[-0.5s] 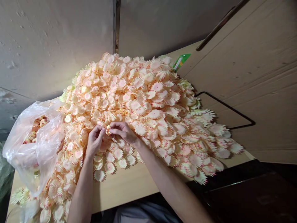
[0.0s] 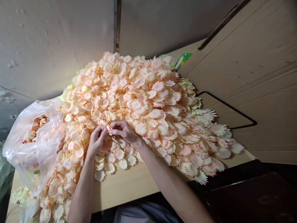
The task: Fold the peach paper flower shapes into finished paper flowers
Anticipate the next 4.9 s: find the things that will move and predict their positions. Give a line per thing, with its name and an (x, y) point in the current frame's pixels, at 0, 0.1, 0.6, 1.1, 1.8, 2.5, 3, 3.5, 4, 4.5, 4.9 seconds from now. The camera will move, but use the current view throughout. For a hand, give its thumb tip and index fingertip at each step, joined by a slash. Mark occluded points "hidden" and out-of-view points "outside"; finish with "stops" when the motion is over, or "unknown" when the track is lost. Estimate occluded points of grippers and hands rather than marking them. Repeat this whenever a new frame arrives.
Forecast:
small stack of peach paper flowers: (108, 128) (109, 128) (111, 130) (113, 132) (112, 132) (109, 135) (109, 134) (116, 134) (108, 136) (107, 137) (114, 137)
left hand: (107, 129)/(106, 134) (108, 129)/(107, 135) (108, 131)/(109, 134) (107, 133)/(108, 135) (104, 130)/(103, 126) (111, 140)/(110, 142) (108, 135)/(108, 140) (84, 135)/(86, 139) (113, 141)/(109, 141) (106, 138)/(106, 144) (85, 137)/(88, 143)
right hand: (110, 132)/(112, 134) (110, 132)/(112, 133) (112, 132)/(113, 135) (117, 132)/(119, 132) (113, 132)/(116, 135) (111, 137)/(114, 141) (110, 139)/(113, 140) (117, 135)/(120, 134) (111, 140)/(112, 141) (110, 144)/(113, 143) (115, 139)/(120, 139)

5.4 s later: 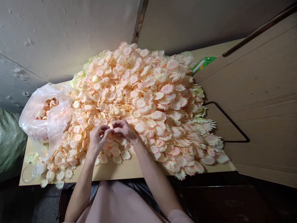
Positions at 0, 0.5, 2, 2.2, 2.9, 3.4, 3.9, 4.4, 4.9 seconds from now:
small stack of peach paper flowers: (111, 126) (110, 127) (110, 128) (111, 129) (110, 127) (107, 127) (110, 126) (112, 122) (114, 119)
left hand: (112, 130)/(110, 130) (112, 131)/(109, 132) (110, 129)/(110, 133) (108, 129)/(108, 133) (107, 129)/(105, 130) (106, 128)/(105, 131) (109, 128)/(108, 131) (97, 128)/(99, 132) (106, 130)/(103, 140)
right hand: (112, 131)/(112, 131) (112, 131)/(111, 131) (111, 132)/(112, 131) (114, 131)/(115, 131) (115, 129)/(118, 129) (110, 129)/(111, 130) (110, 131)/(113, 132) (111, 125)/(115, 128) (113, 120)/(118, 126)

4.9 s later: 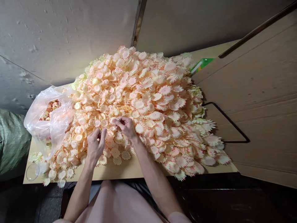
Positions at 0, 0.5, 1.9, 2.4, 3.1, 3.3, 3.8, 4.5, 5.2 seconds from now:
small stack of peach paper flowers: (114, 120) (110, 124) (110, 128) (110, 128) (113, 123) (111, 124) (110, 125) (110, 127) (110, 129)
left hand: (106, 131)/(103, 140) (109, 129)/(110, 128) (108, 129)/(109, 131) (109, 129)/(109, 131) (109, 128)/(106, 131) (110, 129)/(107, 126) (109, 128)/(107, 134) (111, 127)/(107, 138) (113, 130)/(103, 141)
right hand: (113, 121)/(118, 127) (110, 128)/(112, 129) (109, 135)/(111, 131) (110, 133)/(111, 131) (114, 125)/(114, 126) (114, 125)/(114, 126) (113, 125)/(113, 126) (111, 133)/(109, 131) (111, 126)/(110, 129)

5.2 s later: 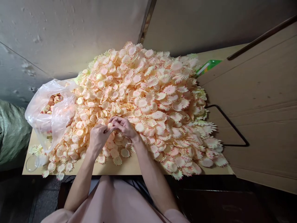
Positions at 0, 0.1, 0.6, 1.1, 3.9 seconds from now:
left hand: (114, 127)/(104, 136) (111, 127)/(101, 139) (90, 141)/(89, 132) (100, 153)/(102, 149) (70, 112)/(69, 107)
right hand: (113, 122)/(111, 126) (114, 120)/(113, 123) (107, 136)/(105, 124) (98, 141)/(95, 122) (189, 144)/(191, 138)

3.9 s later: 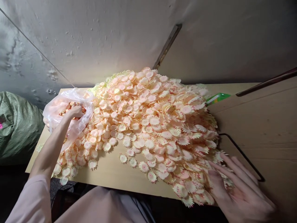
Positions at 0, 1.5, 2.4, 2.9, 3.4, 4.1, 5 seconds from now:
stack of red-tipped paper flowers: hidden hidden hidden (134, 166) (134, 166) (136, 167) (130, 154)
left hand: (84, 116)/(83, 111) (84, 113)/(82, 112) (129, 155)/(129, 147) (133, 157)/(134, 143) (116, 142)/(121, 136) (128, 156)/(128, 146) (131, 162)/(133, 151)
right hand: (206, 168)/(209, 161) (201, 172)/(198, 170) (147, 172)/(144, 169) (143, 152)/(141, 144) (150, 170)/(147, 166) (138, 169)/(135, 166) (127, 158)/(128, 156)

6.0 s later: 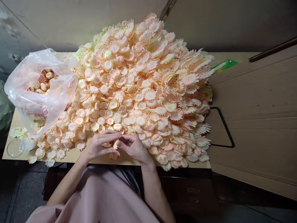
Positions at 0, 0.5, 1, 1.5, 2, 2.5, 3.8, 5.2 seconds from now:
stack of red-tipped paper flowers: (116, 146) (111, 135) (114, 134) (106, 132) (112, 134) (111, 134) (112, 136) (112, 137)
left hand: (119, 153)/(123, 136) (113, 138)/(113, 134) (116, 142)/(114, 129) (110, 135)/(110, 133) (112, 142)/(113, 128) (112, 140)/(112, 129) (112, 141)/(114, 132) (110, 139)/(114, 133)
right hand: (116, 145)/(110, 141) (122, 135)/(117, 137) (119, 134)/(119, 133) (118, 134)/(117, 133) (116, 135)/(116, 132) stops

